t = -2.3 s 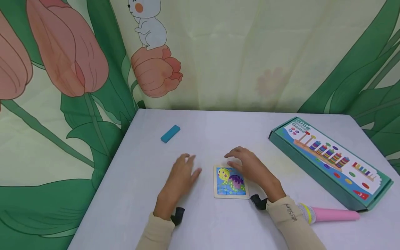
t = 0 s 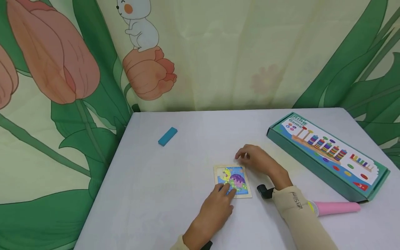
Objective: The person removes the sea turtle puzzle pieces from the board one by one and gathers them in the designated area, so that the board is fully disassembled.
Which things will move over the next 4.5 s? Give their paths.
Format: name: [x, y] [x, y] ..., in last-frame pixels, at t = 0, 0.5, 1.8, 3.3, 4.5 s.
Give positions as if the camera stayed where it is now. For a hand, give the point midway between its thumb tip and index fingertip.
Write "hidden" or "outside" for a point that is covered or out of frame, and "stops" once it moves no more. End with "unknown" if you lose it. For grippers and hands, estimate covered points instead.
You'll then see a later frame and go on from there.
blue and yellow puzzle piece: [229, 171] [231, 169] [259, 158] stops
blue corner puzzle piece with purple tip: [238, 170] [238, 170] [238, 170] [255, 153] [272, 158]
right hand: [239, 161] [229, 173] [262, 156] [256, 155] [273, 154]

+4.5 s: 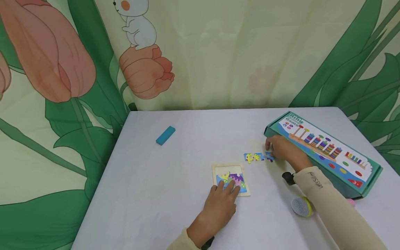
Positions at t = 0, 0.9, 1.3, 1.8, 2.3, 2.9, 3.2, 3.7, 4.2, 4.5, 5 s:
blue puzzle piece with turtle's neck: [221, 178] [221, 178] [227, 172] [250, 167] stops
yellow, green and purple puzzle piece: [230, 178] [230, 178] [230, 178] [230, 178] [230, 178] [232, 176] [235, 175] [264, 165] stops
left hand: [239, 199] [237, 208] stops
right hand: [270, 153] [223, 180] [231, 171] [252, 166] [252, 166] [233, 178] [238, 173] [267, 163] [265, 163] [250, 169] [240, 178]

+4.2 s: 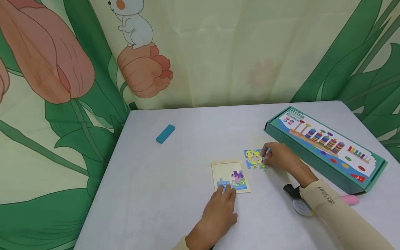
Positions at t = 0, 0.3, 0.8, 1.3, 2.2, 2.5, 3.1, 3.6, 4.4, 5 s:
puzzle piece with purple shell: [238, 175] [238, 175] [237, 175] [273, 161] stops
plain blue corner puzzle piece: [221, 183] [221, 183] [221, 183] [221, 183] [221, 183] [221, 183] [222, 185] [222, 185] [236, 176] [254, 176]
left hand: [238, 205] [238, 205] [238, 205] [238, 206] [237, 205] [229, 195] [221, 182] stops
right hand: [265, 160] [250, 166] [239, 175] [275, 160] [275, 162] [250, 170] [224, 185] [224, 184] [239, 173] [257, 173]

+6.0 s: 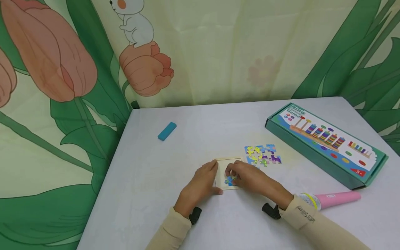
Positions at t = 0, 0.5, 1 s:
blue puzzle piece with green flipper: [231, 181] [232, 179] [269, 169]
right hand: [233, 182] [234, 175] [270, 166]

